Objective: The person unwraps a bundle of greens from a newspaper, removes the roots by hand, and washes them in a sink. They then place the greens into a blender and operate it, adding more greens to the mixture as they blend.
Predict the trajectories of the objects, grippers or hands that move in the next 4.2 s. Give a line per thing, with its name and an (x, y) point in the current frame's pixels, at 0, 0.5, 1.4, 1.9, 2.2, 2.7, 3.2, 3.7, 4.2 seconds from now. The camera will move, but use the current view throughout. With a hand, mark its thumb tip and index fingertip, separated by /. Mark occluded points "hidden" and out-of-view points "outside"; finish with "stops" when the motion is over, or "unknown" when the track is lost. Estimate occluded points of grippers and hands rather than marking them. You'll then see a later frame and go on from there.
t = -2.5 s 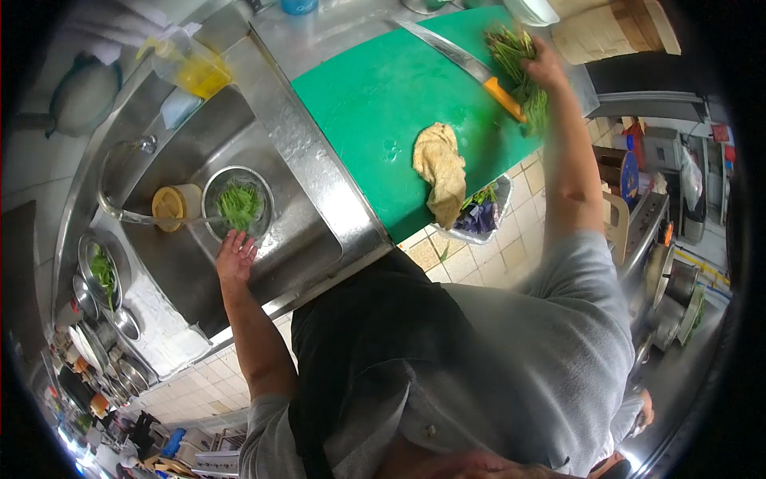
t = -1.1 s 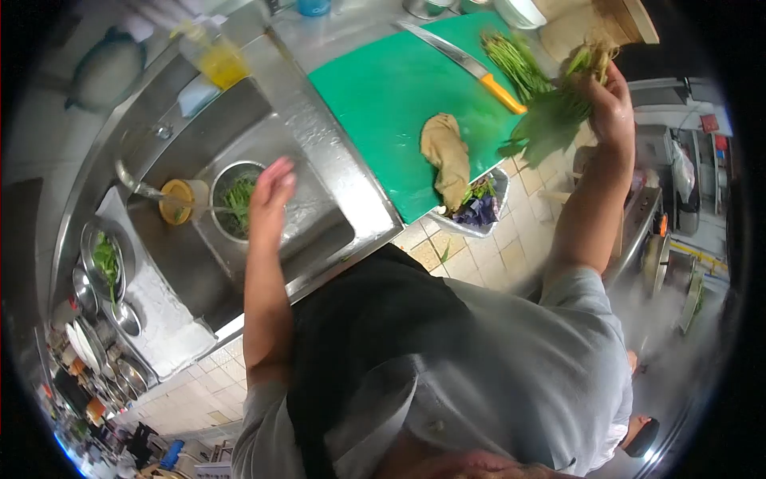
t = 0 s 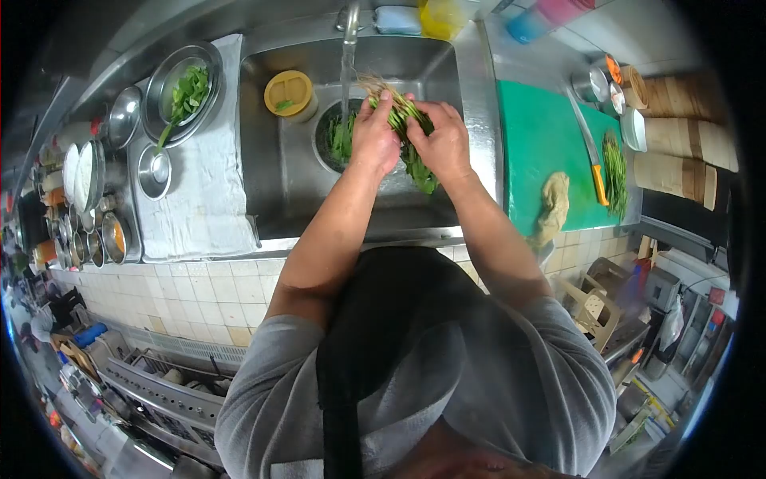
bunch of leafy greens: (405, 129) (390, 130) (385, 127) (386, 129) (390, 130) (381, 129) (383, 129) (379, 148) (425, 158)
left hand: (386, 93)/(392, 91) (377, 97)/(379, 86) (355, 91)/(359, 87) (357, 93)/(361, 89) (358, 94)/(362, 88) (352, 80)/(361, 72) (366, 85)/(366, 83) (372, 92)/(371, 91) (407, 127)/(397, 129)
right hand: (411, 121)/(417, 105) (396, 105)/(399, 98) (372, 105)/(381, 91) (374, 104)/(380, 94) (394, 89)/(396, 88) (350, 95)/(359, 63) (363, 124)/(369, 112) (358, 146)/(363, 143) (431, 162)/(427, 151)

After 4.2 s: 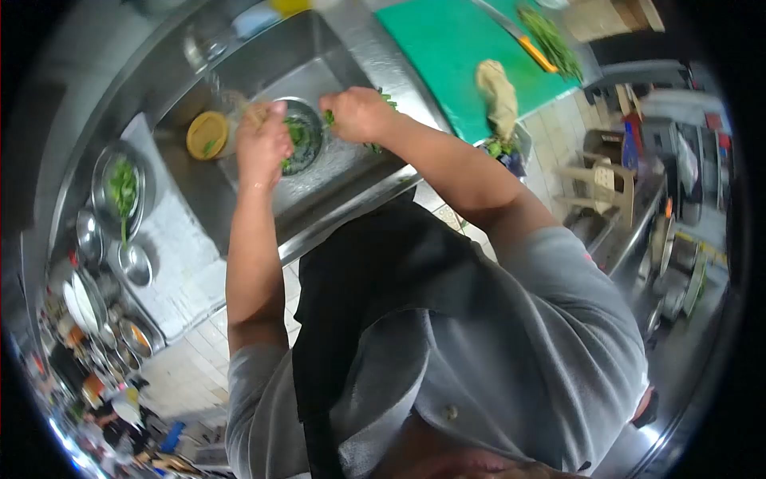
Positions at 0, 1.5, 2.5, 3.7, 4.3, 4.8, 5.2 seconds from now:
bunch of leafy greens: (347, 120) (336, 127) (286, 143) stops
left hand: (284, 104)/(280, 110) (354, 148)/(358, 134) (246, 126)/(260, 130) (272, 143)/(263, 143) (290, 182)/(282, 176) (300, 169)/(290, 171) (295, 190)/(287, 185)
right hand: (337, 119)/(330, 111) (310, 140)/(325, 124) (221, 110)/(229, 111) (574, 50)/(573, 52) (564, 52)/(568, 51) (553, 31)/(555, 28) (539, 18)/(541, 16)

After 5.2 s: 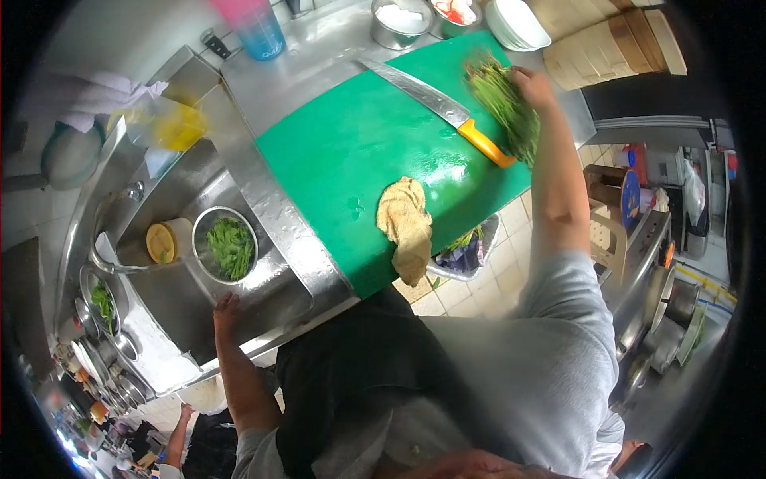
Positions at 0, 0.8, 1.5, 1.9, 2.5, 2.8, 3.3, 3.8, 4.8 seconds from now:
bunch of leafy greens: (505, 105) (560, 137) (169, 336) (169, 327) (242, 360) (292, 368) (320, 394) (304, 344) (151, 275)
left hand: (235, 300)/(231, 292) (197, 278)/(197, 269) (182, 299)/(177, 249) (186, 299)/(180, 264) (249, 313)/(254, 284) (326, 322)/(282, 275) (348, 346)/(351, 334) (317, 314)/(315, 307) (130, 257)/(126, 251)
right hand: (503, 78)/(511, 70) (555, 102)/(561, 83) (184, 284)/(179, 255) (189, 317)/(176, 274) (236, 314)/(249, 277) (278, 304)/(286, 272) (313, 348)/(321, 327) (353, 371)/(371, 355) (166, 299)/(153, 247)

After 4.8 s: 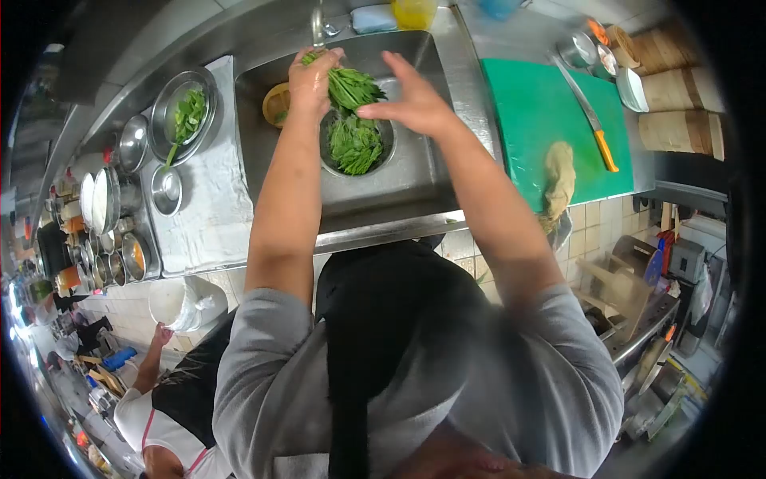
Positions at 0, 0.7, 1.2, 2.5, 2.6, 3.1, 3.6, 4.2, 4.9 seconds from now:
bunch of leafy greens: (347, 84) (331, 103) (349, 125) hidden hidden hidden hidden hidden hidden
rectangular plastic scrap bin: (560, 230) (560, 230) (560, 230) (560, 230) (560, 230) (560, 230) (560, 230) (529, 226) (538, 230)
left hand: (339, 52)/(327, 49) (343, 81)/(335, 77) (347, 99)/(345, 103) (342, 83)/(352, 88) (338, 76)/(353, 79) (329, 97)/(328, 89) (370, 134)/(363, 129) (363, 191)/(354, 186) (336, 151)/(335, 148)
right hand: (366, 109)/(387, 58) (343, 117)/(347, 103) (345, 115)/(359, 98) (351, 94)/(349, 79) (322, 88)/(338, 65) (414, 119)/(408, 102) (508, 174)/(506, 157) (542, 257)/(539, 256) (526, 244)/(524, 241)

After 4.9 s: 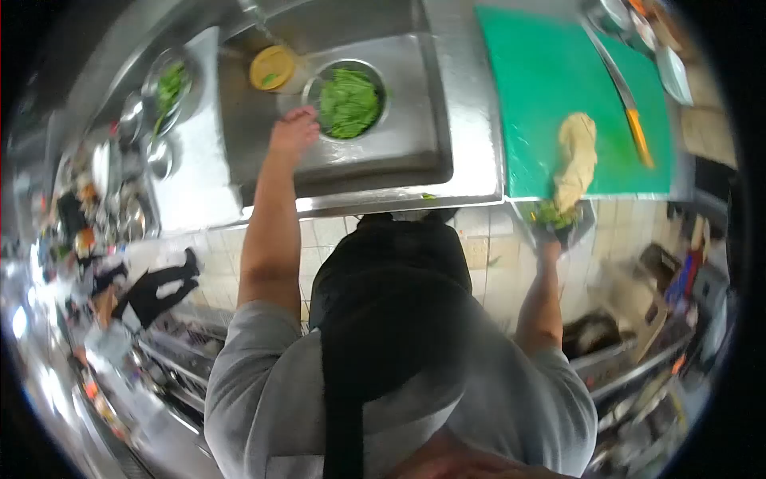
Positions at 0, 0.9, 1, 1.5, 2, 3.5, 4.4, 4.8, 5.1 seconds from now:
round steel colander: (347, 99) (347, 99) (347, 99) (347, 99) (347, 99) (317, 61) (298, 95) (260, 139) (261, 272)
rectangular plastic scrap bin: (554, 219) (552, 236) (546, 231) (530, 220) hidden hidden hidden hidden hidden
left hand: (308, 114)/(310, 111) (307, 80)/(308, 80) (310, 85)/(311, 84) (313, 77)/(311, 74) (333, 126)/(334, 128) (213, 230)/(224, 208) (299, 354)/(304, 348) (303, 377)/(306, 369) (297, 393)/(299, 385)
right hand: (538, 233)/(536, 229) (543, 260)/(543, 260) (535, 256)/(533, 255) (506, 234)/(507, 228) (419, 173)/(427, 164) (320, 127)/(319, 121) (319, 135)/(316, 131) (279, 195)/(279, 187) (256, 322)/(256, 311)

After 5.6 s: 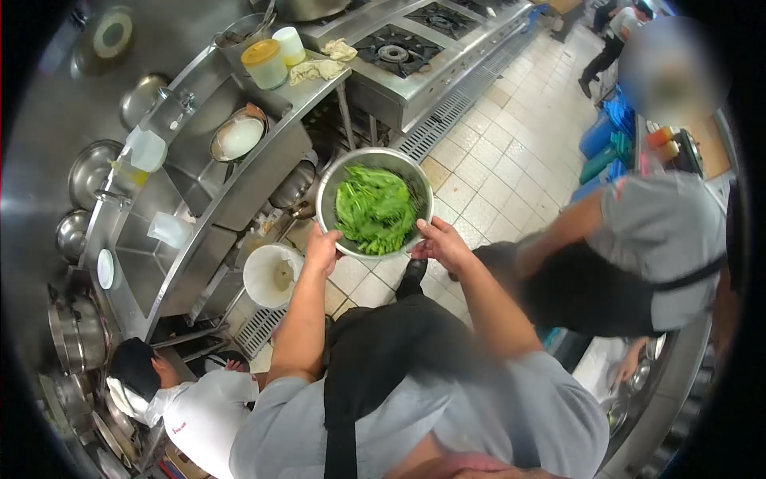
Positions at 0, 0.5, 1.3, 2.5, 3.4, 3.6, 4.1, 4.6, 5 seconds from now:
round steel colander: (375, 204) (317, 112) (370, 57) (319, 58) (303, 77) (316, 76) (443, 81) (555, 137) (566, 107)
small crumpled pale rag: (314, 71) (314, 71) (299, 76) hidden hidden hidden (287, 102) (293, 95) (418, 24)
left hand: (340, 233)/(335, 217) (302, 126)/(294, 120) (322, 52)/(308, 53) (276, 146)/(276, 146) (273, 135)/(271, 143) (272, 134)/(266, 139) (299, 95)/(284, 93) (306, 84)/(294, 83) (424, 20)/(415, 13)
right hand: (423, 222)/(419, 224) (426, 140)/(424, 146) (383, 43)/(380, 46) (336, 36)/(334, 40) (341, 55)/(339, 57) (357, 54)/(354, 55) (482, 68)/(479, 68) (569, 119)/(568, 121) (573, 87)/(572, 89)

